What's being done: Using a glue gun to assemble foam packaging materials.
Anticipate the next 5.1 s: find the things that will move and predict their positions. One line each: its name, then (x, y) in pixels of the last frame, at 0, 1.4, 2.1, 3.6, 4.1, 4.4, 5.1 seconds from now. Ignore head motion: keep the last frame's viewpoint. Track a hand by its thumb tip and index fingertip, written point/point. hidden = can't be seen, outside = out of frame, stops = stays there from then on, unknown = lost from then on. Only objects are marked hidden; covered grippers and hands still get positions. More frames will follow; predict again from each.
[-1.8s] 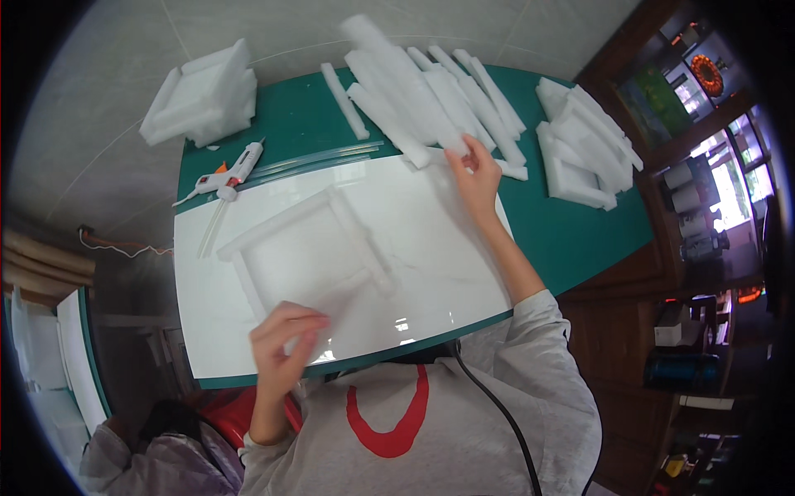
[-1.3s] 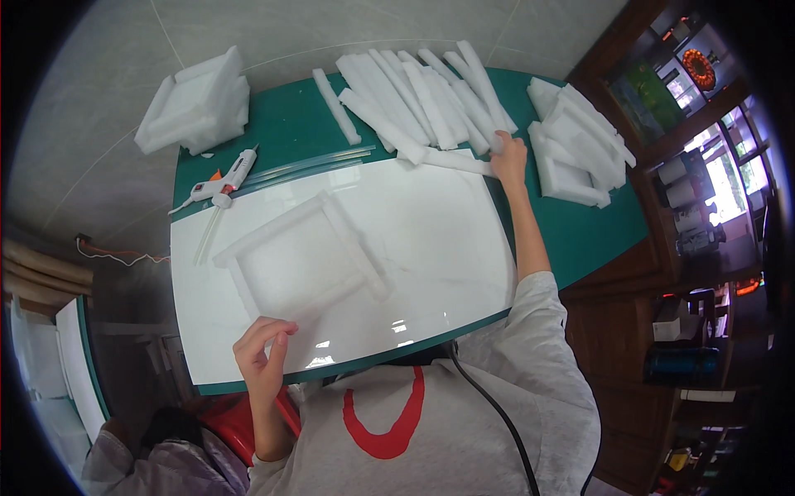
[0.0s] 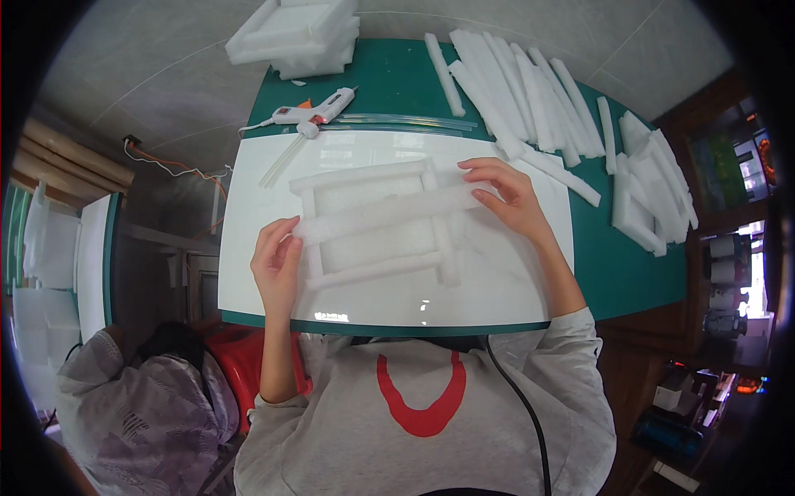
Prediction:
white foam tray: (375, 231) (375, 231) (375, 231) (363, 201) (359, 182) stops
wide white foam strip: (391, 212) (381, 217) (500, 135) (476, 171) stops
white hot glue gun: (318, 114) (318, 114) (319, 114) (180, 138) (134, 151) (234, 191) (243, 201)
left hand: (298, 240)/(296, 219) (286, 224)/(309, 211) (268, 131)/(287, 103) (185, 172)/(188, 152) (133, 188)/(142, 164) (237, 220)/(237, 207) (245, 226)/(244, 224)
right hand: (475, 196)/(464, 179) (467, 221)/(454, 209) (526, 196)/(533, 185) (440, 274)/(423, 237) (428, 261)/(409, 220) stops

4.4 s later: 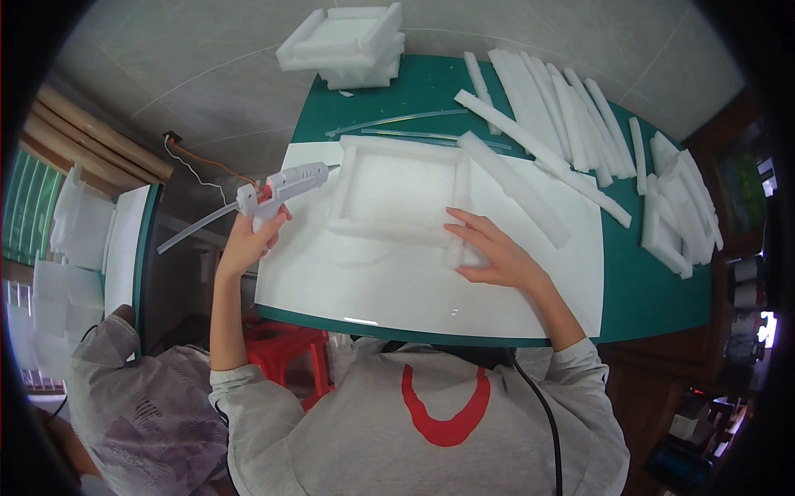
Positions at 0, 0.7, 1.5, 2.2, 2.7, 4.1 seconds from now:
white foam tray: (401, 192) (401, 192) (401, 192) (399, 192) (390, 168) (403, 168)
white hot glue gun: (283, 190) (291, 201) (285, 208) (273, 214) (249, 220) (303, 223)
left hand: (283, 218)/(283, 207) (290, 225)/(288, 224) (285, 234)/(281, 228) (272, 236)/(271, 234) (255, 250)/(255, 240) (304, 248)/(299, 244)
right hand: (464, 271)/(447, 230) (463, 272)/(448, 230) (459, 271)/(448, 229) (467, 255)/(452, 219) (438, 165)/(423, 162) (411, 216)/(409, 199)

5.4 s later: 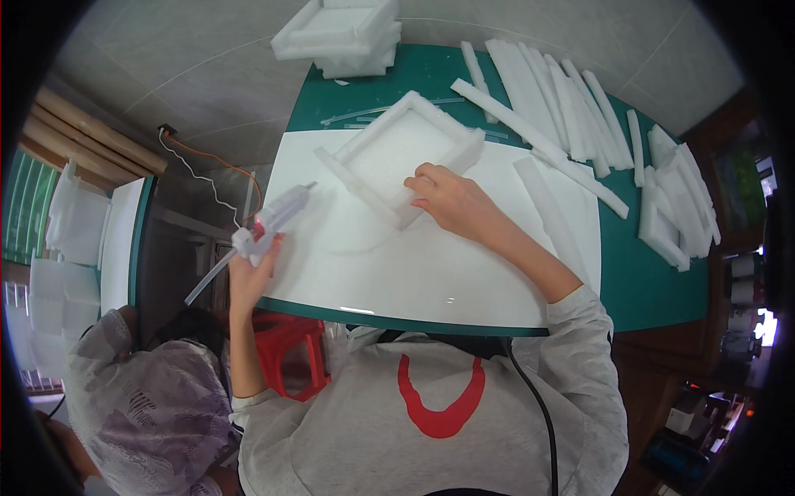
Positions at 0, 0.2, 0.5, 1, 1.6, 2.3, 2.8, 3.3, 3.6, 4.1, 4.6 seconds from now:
white foam tray: (399, 155) (415, 191) (432, 215) (445, 209) stops
wide white foam strip: (549, 217) (549, 217) (549, 217) (572, 223) (586, 193) (445, 206) (450, 208) (457, 213) (464, 210) (473, 209) (475, 213)
white hot glue gun: (273, 218) (239, 181) (292, 131) (361, 103) stops
left hand: (273, 242)/(272, 232) (242, 208)/(240, 199) (281, 156)/(283, 138) (340, 120)/(349, 98) (321, 110)/(334, 96) (350, 165)/(356, 146) (369, 161)/(384, 144) (371, 177)/(414, 159) (370, 175)/(412, 157) (376, 174)/(415, 161) (379, 167)/(415, 153)
right hand: (415, 204)/(414, 190) (457, 203)/(454, 196) (488, 205)/(479, 205) (569, 213)/(564, 206) (571, 241)/(582, 207) (461, 233)/(454, 200) (465, 240)/(459, 210) (466, 238)/(459, 215) (478, 234)/(473, 221) (484, 299)/(487, 264) (491, 294)/(486, 265)

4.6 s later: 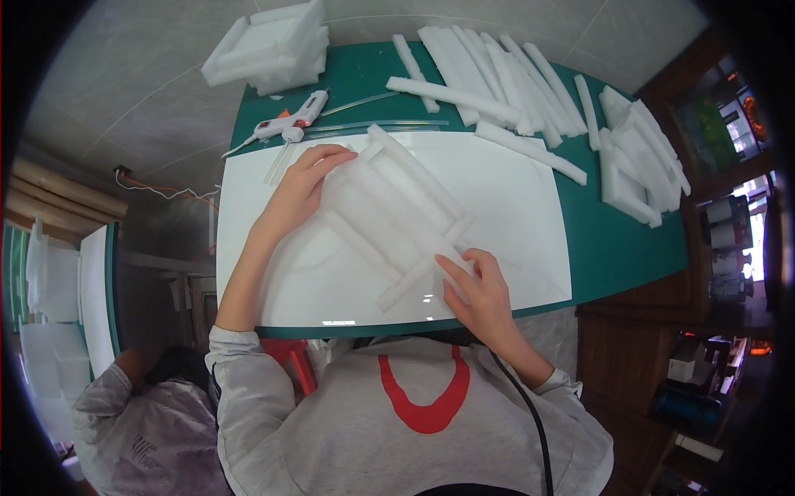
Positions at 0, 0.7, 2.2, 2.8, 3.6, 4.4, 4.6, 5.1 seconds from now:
white foam tray: (391, 208) (391, 208) (391, 208) (391, 208) (393, 207) (405, 195) stops
wide white foam strip: (400, 216) (400, 212) (399, 213) (401, 213) (410, 217) (422, 201) stops
left hand: (319, 178)/(352, 157) (337, 178)/(327, 143) (333, 175)/(344, 151) (334, 176)/(345, 151) (334, 181)/(345, 150) (339, 185)/(344, 154) unknown
right hand: (453, 285)/(441, 258) (453, 283)/(441, 255) (448, 279)/(437, 250) (448, 280)/(436, 251) (395, 327)/(378, 309) (445, 280)/(449, 254) (455, 258)/(466, 221) (433, 292)/(462, 222)

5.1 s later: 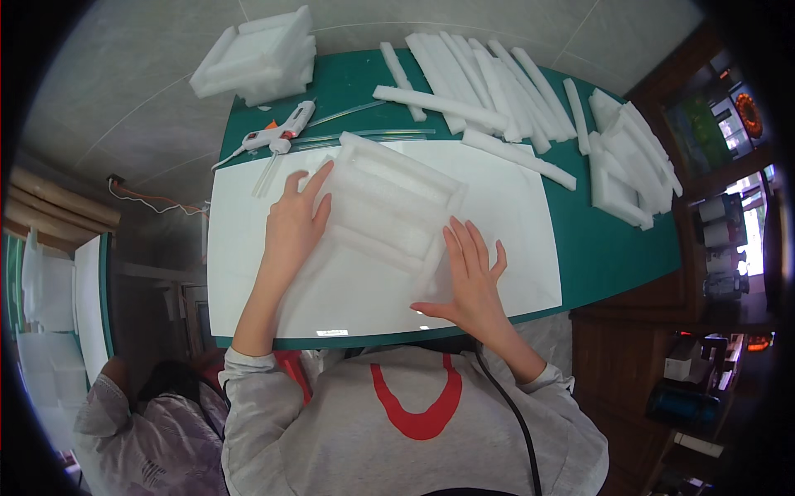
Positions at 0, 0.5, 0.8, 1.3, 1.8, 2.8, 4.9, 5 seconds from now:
white foam tray: (390, 207) (379, 211) (371, 216) stops
wide white foam strip: (405, 211) (395, 204) stops
left hand: (322, 200)/(325, 164) (323, 235)/(314, 189) (322, 249)/(305, 209) (308, 232)/(305, 210) (308, 233)/(306, 211) (317, 239)/(302, 216) unknown
right hand: (420, 302)/(448, 232) (440, 293)/(448, 213) (448, 277)/(444, 202) (458, 195)/(467, 171) (447, 193)/(456, 185) (443, 193)/(452, 182) (439, 194)/(460, 183) (439, 194)/(460, 183)

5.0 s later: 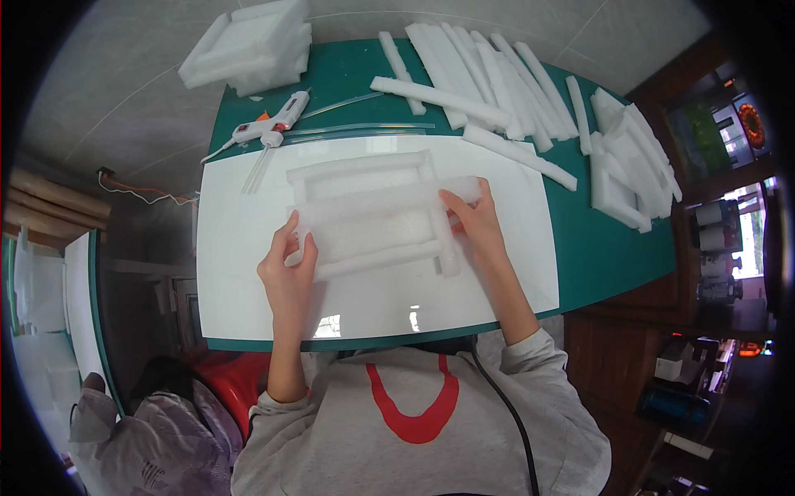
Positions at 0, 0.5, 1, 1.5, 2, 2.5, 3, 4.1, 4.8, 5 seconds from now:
white foam tray: (369, 216) (368, 215) (368, 215) (368, 215) (371, 211) (438, 208) (567, 228) (611, 223) stops
wide white foam strip: (389, 202) (386, 203) (386, 203) (385, 202) (386, 199) (454, 195) (581, 224) (621, 218) stops
left hand: (308, 240)/(295, 215) (308, 242)/(292, 212) (301, 242)/(309, 217) (305, 249)/(298, 215) (313, 272)/(302, 244) (373, 270)/(358, 236) (430, 289)/(434, 250) (403, 283)/(411, 263) (276, 225)/(272, 185) (183, 100)/(166, 90)
right hand: (439, 193)/(459, 181) (472, 201)/(473, 174) (457, 227)/(437, 202) (465, 225)/(447, 198) (453, 249)/(445, 231) (490, 259)/(506, 230) (594, 287)/(594, 273) (634, 262)/(628, 262) (651, 258)/(665, 265) (657, 261)/(666, 259)

